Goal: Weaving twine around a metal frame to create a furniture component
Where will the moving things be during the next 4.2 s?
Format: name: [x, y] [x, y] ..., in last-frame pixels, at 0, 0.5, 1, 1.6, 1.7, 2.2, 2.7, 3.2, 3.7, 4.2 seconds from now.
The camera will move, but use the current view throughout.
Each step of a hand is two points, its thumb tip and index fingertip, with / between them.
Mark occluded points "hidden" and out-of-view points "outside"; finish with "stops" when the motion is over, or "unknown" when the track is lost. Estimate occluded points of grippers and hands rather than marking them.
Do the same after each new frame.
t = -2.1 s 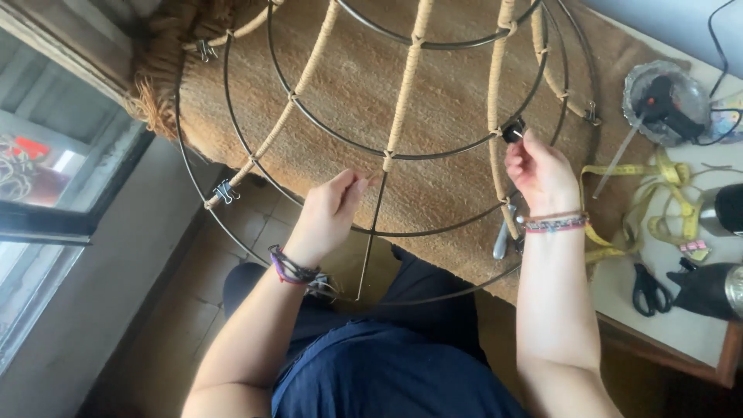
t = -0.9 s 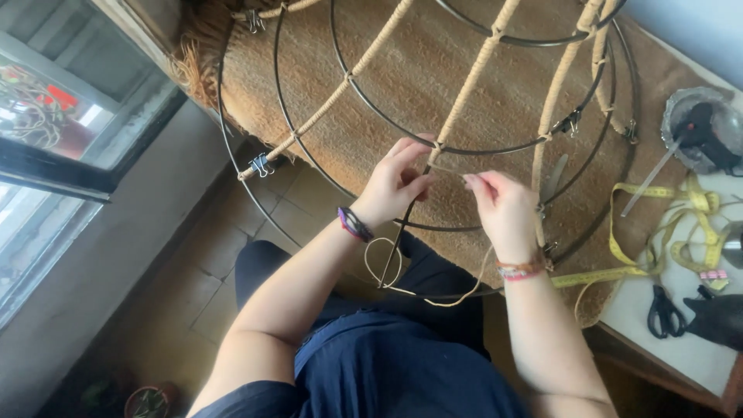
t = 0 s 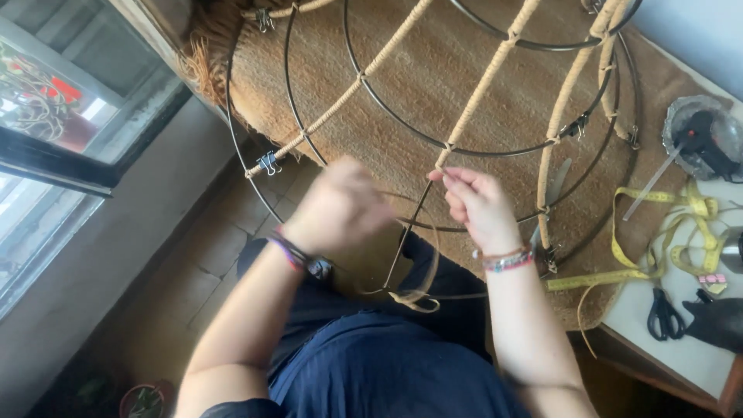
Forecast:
tan twine strand: [427, 244] [397, 234] [405, 224] [444, 234] [421, 223] [381, 221] [432, 254] [444, 259] [410, 229] [430, 229]
left hand: [397, 213]/[377, 218] [365, 173]/[357, 179] [226, 114]/[222, 119] [440, 172]/[439, 163] [432, 173]/[421, 173] [279, 164]/[255, 195] [409, 207]/[423, 179] [416, 171]/[396, 178] [347, 246]/[310, 178] [436, 181]/[438, 165]
right hand: [444, 179]/[433, 175] [447, 175]/[439, 175] [450, 171]/[443, 174] [449, 146]/[454, 147] [454, 167]/[462, 159] [440, 185]/[427, 189] [443, 180]/[433, 185] [444, 176]/[435, 183] [449, 177]/[436, 181] [439, 151]/[439, 142]

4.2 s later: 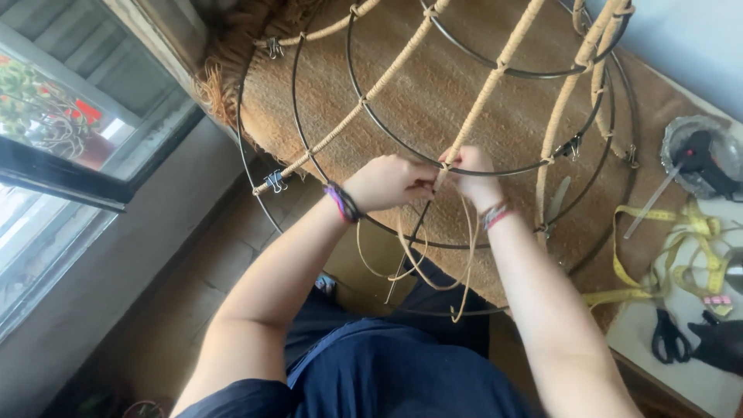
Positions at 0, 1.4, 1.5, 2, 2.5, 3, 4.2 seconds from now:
tan twine strand: [430, 244] [429, 215] [425, 228] [431, 234] [421, 227] [425, 244] [445, 228]
left hand: [434, 197]/[437, 183] [423, 239]/[426, 224] [456, 292]/[450, 238] [442, 195]/[447, 184] [458, 277]/[451, 278] [405, 239]/[403, 230] [418, 200]/[410, 198]
right hand: [440, 168]/[439, 160] [445, 198]/[433, 200] [446, 196]/[436, 199] [442, 178]/[442, 183] [453, 206]/[427, 207] [439, 206]/[426, 205] [457, 193]/[458, 175]

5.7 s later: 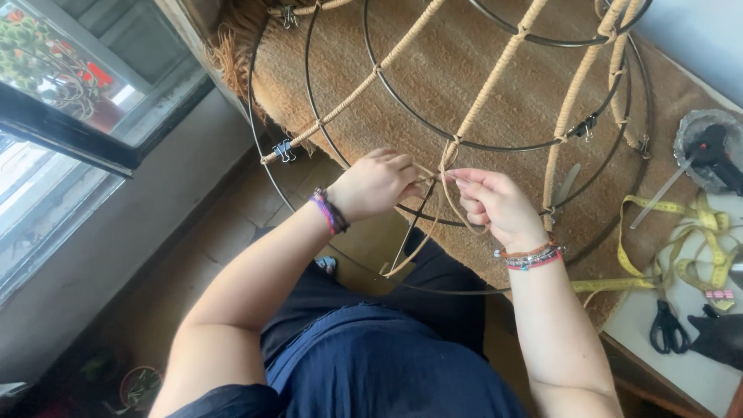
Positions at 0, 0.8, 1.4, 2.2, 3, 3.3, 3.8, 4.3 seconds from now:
tan twine strand: [441, 209] [452, 216] [441, 194] [449, 211] [440, 205] [439, 200] [437, 208] [439, 207]
left hand: [424, 196]/[409, 182] [453, 181]/[464, 158] [454, 247]/[456, 247] [424, 221]/[409, 208] [413, 184]/[415, 142] [406, 154]/[401, 166] [391, 192]/[391, 142] [403, 285]/[399, 277]
right hand: [459, 185]/[447, 177] [462, 164]/[461, 166] [466, 192]/[452, 193] [479, 182]/[477, 180] stops

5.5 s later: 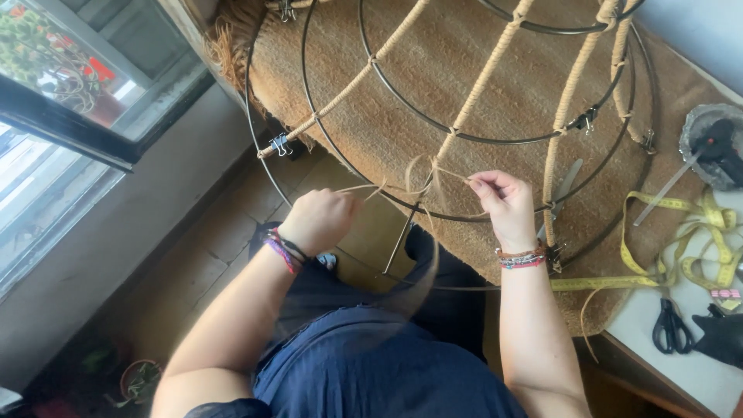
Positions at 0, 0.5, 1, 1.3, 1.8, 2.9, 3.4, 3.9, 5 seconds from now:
tan twine strand: [420, 192] [432, 196] [440, 197] [429, 187] [436, 197] [443, 198] [429, 186] [437, 193] [451, 203]
left hand: [354, 205]/[341, 215] [381, 187]/[380, 176] [414, 194]/[441, 173] [365, 147]/[373, 132] [425, 183]/[427, 157] [432, 187]/[427, 182] [410, 181]/[406, 195] [401, 207]/[401, 205] [440, 179]/[432, 174]

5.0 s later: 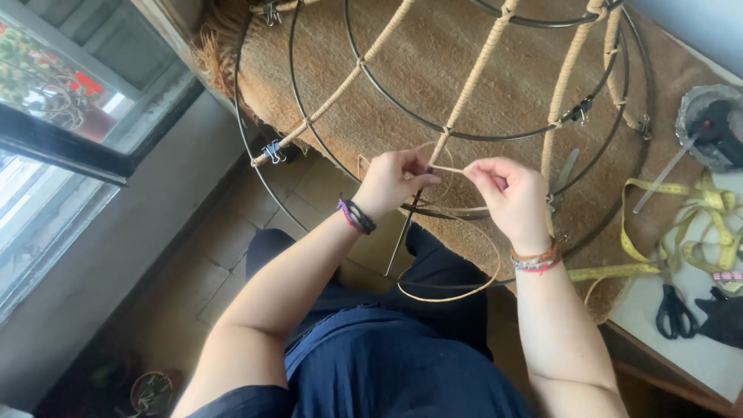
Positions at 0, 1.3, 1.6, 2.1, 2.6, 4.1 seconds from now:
tan twine strand: [447, 203] [434, 180] [441, 197] [441, 190] [437, 202] [436, 187]
left hand: [436, 180]/[427, 175] [460, 228]/[458, 218] [422, 216]/[417, 203] [393, 194]/[376, 194] [399, 186]/[405, 163] [407, 171]/[404, 174]
right hand: [469, 168]/[469, 168] [449, 216]/[436, 183] [475, 194]/[471, 206] [485, 190]/[477, 203] [469, 204]/[472, 219] [473, 198]/[472, 214]

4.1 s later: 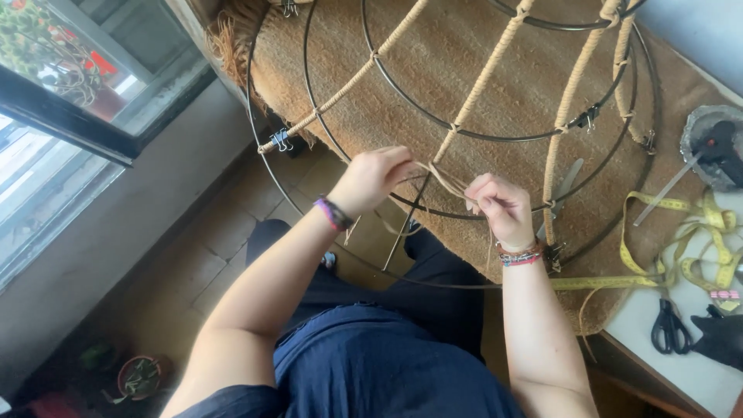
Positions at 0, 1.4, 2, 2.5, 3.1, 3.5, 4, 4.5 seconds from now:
tan twine strand: [441, 183] [433, 211] [433, 211] [432, 216] [453, 244] [444, 231] [449, 167] [458, 126]
left hand: [414, 166]/[410, 169] [371, 173]/[381, 140] [379, 158]/[371, 164] [374, 214]/[381, 164] [395, 218]/[371, 180] [378, 145]/[384, 135] [436, 174]/[446, 147] [425, 176]/[411, 173]
right hand: [478, 196]/[475, 213] [481, 201]/[489, 218] [483, 197]/[493, 219] [477, 194]/[489, 218] [478, 196]/[490, 220] [478, 189]/[481, 215] [461, 166]/[463, 164] [461, 170]/[459, 169]

